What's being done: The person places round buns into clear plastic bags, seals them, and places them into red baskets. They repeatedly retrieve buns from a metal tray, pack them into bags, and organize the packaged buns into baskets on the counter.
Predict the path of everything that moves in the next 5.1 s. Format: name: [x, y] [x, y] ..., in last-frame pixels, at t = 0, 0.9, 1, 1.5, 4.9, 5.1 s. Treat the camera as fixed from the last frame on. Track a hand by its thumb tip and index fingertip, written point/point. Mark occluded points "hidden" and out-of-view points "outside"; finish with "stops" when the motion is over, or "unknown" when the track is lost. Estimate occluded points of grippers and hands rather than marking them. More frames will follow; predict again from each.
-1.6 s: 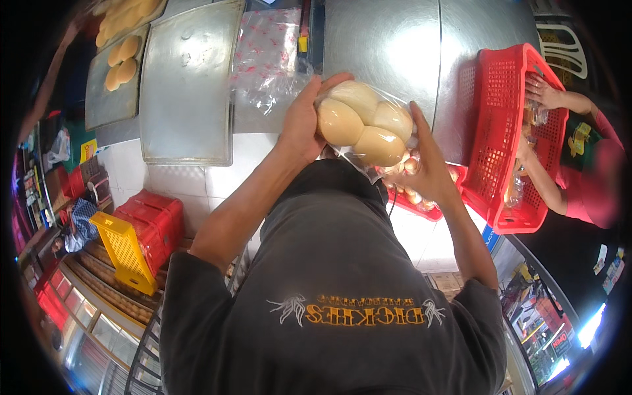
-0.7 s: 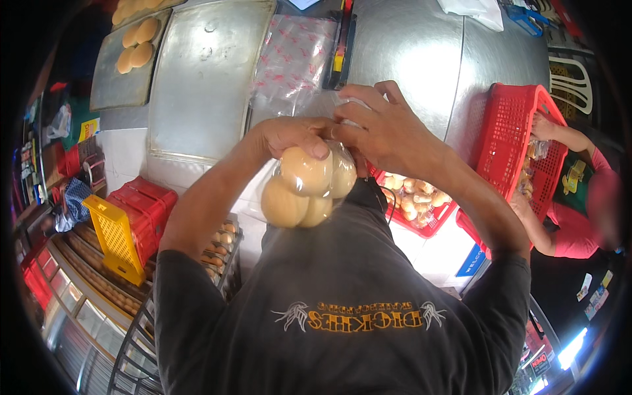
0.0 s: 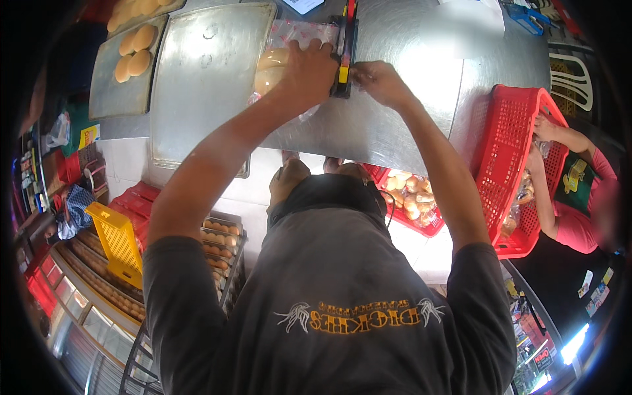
clear bag of four buns: [276, 73] [250, 79] [251, 86] [301, 158] hidden hidden
left hand: [322, 85]/[327, 62] [275, 73]/[278, 43] [265, 77]/[266, 48] [285, 108]/[303, 109] unknown
right hand: [351, 73]/[349, 77] [346, 120]/[358, 102] [325, 144]/[339, 116] [291, 164]/[311, 104] [229, 176]/[233, 174] [209, 216]/[214, 213]

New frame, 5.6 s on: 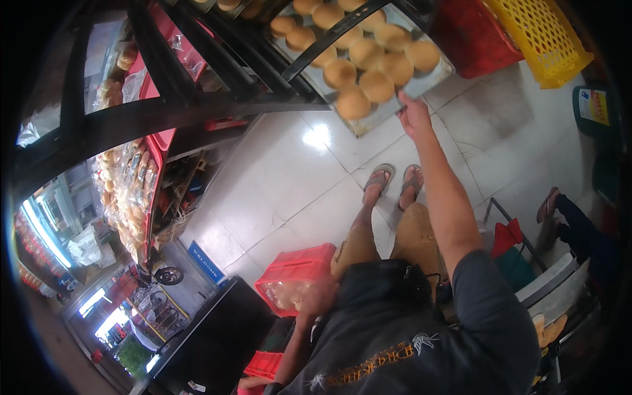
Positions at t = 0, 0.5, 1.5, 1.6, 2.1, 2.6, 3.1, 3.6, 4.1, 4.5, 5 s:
metal tray of buns: [357, 54] [465, 213] outside outside [348, 379] [362, 373] stops
pair of round buns: [365, 95] [442, 281] outside [323, 394] [344, 376] [347, 388] [350, 390] [349, 385] [351, 383] [350, 388] [353, 378]
pair of round buns: [410, 62] [501, 256] outside outside [321, 383] [333, 376] [338, 379] [337, 376] [327, 382] [339, 376] [344, 379]
left hand: [335, 287]/[332, 279] [344, 218]/[347, 211] [369, 286]/[374, 279] [372, 286]/[377, 279] [368, 336]/[373, 331] [343, 356]/[351, 368] [350, 363]/[358, 366] [348, 354]/[356, 364] [350, 355]/[359, 364] [339, 369]/[357, 365] [349, 362]/[365, 355]
right hand: [401, 94]/[401, 90] [455, 265]/[454, 244] [309, 381]/[321, 378] [304, 381]/[315, 379] [324, 355]/[328, 352] [339, 352]/[336, 364] [342, 361]/[340, 366] [337, 360]/[339, 366] [324, 376]/[332, 370] [336, 365]/[335, 369] [343, 371]/[341, 370]

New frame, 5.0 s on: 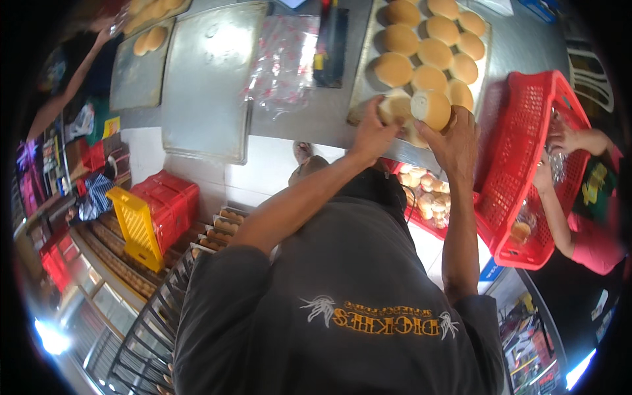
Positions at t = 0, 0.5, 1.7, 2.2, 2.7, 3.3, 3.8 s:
pair of round buns: [433, 110] [421, 105] stops
clear plastic bag: hidden [285, 58] [301, 47] [296, 46] [283, 50] [299, 49] [219, 137]
left hand: [402, 121]/[383, 98] [268, 98]/[271, 86] [291, 66]/[289, 61] [229, 48]/[238, 52] [264, 65]/[260, 64] [175, 53]/[187, 73] [175, 73]/[187, 93]
right hand: [414, 127]/[442, 111] [401, 119]/[429, 95] [303, 111]/[306, 87] [293, 97]/[298, 65] [272, 90]/[275, 72] [289, 88]/[298, 64] [217, 100]/[230, 76]

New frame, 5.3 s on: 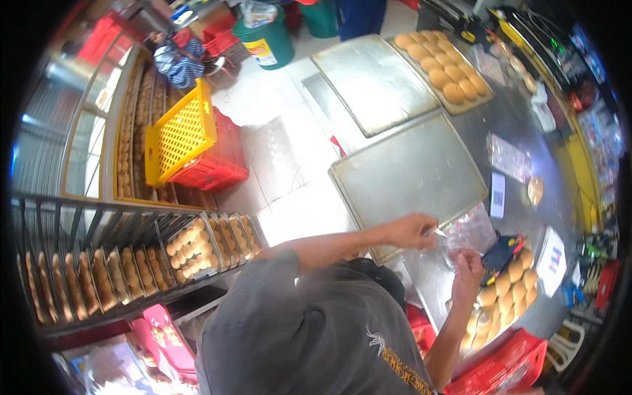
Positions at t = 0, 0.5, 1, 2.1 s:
clear plastic bag: [446, 252] [425, 262] [420, 288] [429, 314]
left hand: [433, 245]/[431, 236] [416, 230]/[419, 228] [410, 265]/[413, 270] [397, 310]/[394, 309]
right hand: [457, 254]/[460, 251] [441, 243]/[443, 240] [437, 271]/[445, 256] [488, 265]/[503, 266]

